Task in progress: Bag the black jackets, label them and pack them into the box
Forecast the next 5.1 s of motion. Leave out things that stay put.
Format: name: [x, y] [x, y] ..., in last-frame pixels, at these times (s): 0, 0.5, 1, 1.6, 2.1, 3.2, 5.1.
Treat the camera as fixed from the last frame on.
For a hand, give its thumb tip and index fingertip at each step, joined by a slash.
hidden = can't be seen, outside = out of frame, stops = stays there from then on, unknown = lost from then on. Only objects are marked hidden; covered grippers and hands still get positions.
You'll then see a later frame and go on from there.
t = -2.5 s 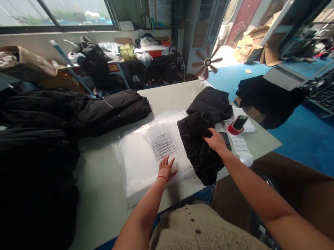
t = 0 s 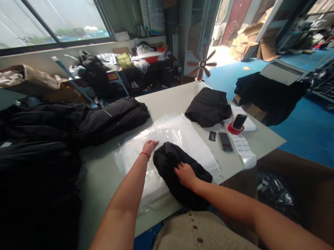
folded black jacket: [180, 174] [181, 173] [181, 172] [181, 170] [180, 169] [180, 169] [188, 176]
clear plastic bag: [164, 145] [166, 140] [162, 142] [161, 148] [161, 150] [167, 153] [181, 169]
right hand: [178, 173]/[175, 172] [170, 161]/[170, 152] [187, 149]/[183, 143] [167, 183]/[156, 178] [194, 139]/[198, 134] [208, 141]/[205, 139] [220, 157]/[216, 159]

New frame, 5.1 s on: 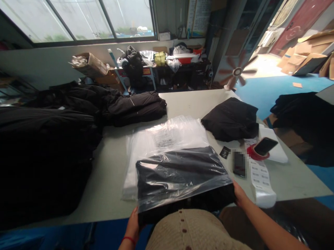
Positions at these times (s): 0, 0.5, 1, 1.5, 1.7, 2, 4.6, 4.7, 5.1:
folded black jacket: [184, 184] [172, 151] [170, 151] [169, 154] [168, 154] [161, 140] [165, 142] [165, 148] [170, 158]
clear plastic bag: [180, 174] [173, 140] [170, 146] [170, 150] [170, 150] [161, 136] [165, 135] [166, 141] [170, 151]
left hand: [141, 208]/[143, 202] [142, 162]/[146, 159] [143, 172]/[140, 160] [146, 171]/[148, 162] [148, 171]/[149, 163] [150, 159]/[149, 153] [140, 139]/[153, 135] [141, 147]/[152, 143] [146, 163]/[154, 164]

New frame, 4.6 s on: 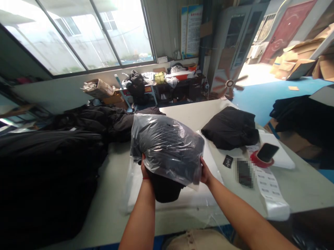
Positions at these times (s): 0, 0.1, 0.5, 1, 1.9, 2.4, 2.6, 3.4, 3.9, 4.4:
folded black jacket: [167, 154] [167, 161] [174, 171] [177, 168] [173, 169] [173, 169] [174, 169] [172, 166] [174, 167] [174, 163]
clear plastic bag: [167, 147] [168, 154] [174, 163] [176, 160] [172, 163] [173, 163] [174, 163] [171, 159] [173, 164] [173, 160]
left hand: [144, 153]/[155, 148] [145, 160]/[155, 156] [151, 177]/[158, 178] [149, 186]/[150, 189] [132, 188]/[133, 186] [168, 203]/[173, 192] [174, 210]/[179, 193] [177, 182]/[179, 177] [178, 185]/[178, 181] [169, 203]/[172, 197]
right hand: [198, 157]/[189, 164] [199, 159]/[194, 163] [205, 161]/[203, 164] unknown

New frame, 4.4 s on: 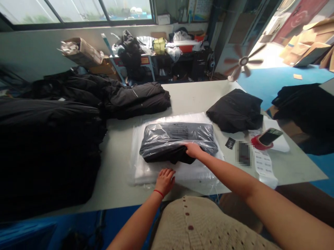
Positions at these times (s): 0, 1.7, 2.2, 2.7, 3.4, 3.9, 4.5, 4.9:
left hand: [173, 176]/[175, 171] [175, 154]/[175, 147] [174, 162]/[179, 157] [173, 167]/[177, 163] [178, 168]/[177, 168] [179, 168]/[181, 161] [178, 166]/[183, 162] [176, 167]/[181, 163]
right hand: [183, 149]/[184, 144] [182, 160]/[175, 153] [181, 155]/[181, 149] [188, 170]/[185, 156] [184, 169]/[181, 162] [186, 172]/[182, 167] [179, 167]/[178, 162] [189, 175]/[185, 167]

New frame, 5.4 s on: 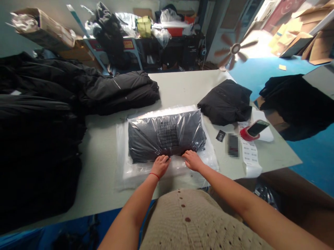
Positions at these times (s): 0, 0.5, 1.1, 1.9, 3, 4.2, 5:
left hand: [168, 163]/[172, 160] [166, 170]/[171, 165] [169, 165]/[169, 166] [168, 160]/[167, 163] [166, 163]/[166, 163] [164, 165]/[164, 168] [162, 172]/[163, 173]
right hand: [185, 162]/[182, 159] [180, 166]/[180, 166] [180, 161]/[180, 161] [179, 157]/[181, 158] [173, 157]/[175, 157] [175, 162]/[176, 162] [176, 166]/[175, 167]

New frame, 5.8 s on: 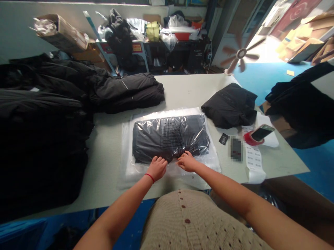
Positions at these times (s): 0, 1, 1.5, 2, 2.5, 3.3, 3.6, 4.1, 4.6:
left hand: [166, 168]/[167, 167] [172, 157]/[172, 159] stops
right hand: [178, 166]/[175, 166] [186, 155]/[188, 157] [183, 154]/[188, 156] [177, 157]/[178, 157] [176, 159]/[176, 160] [176, 158]/[176, 159] [175, 160]/[177, 161] [176, 164]/[175, 161] [184, 169]/[189, 173]

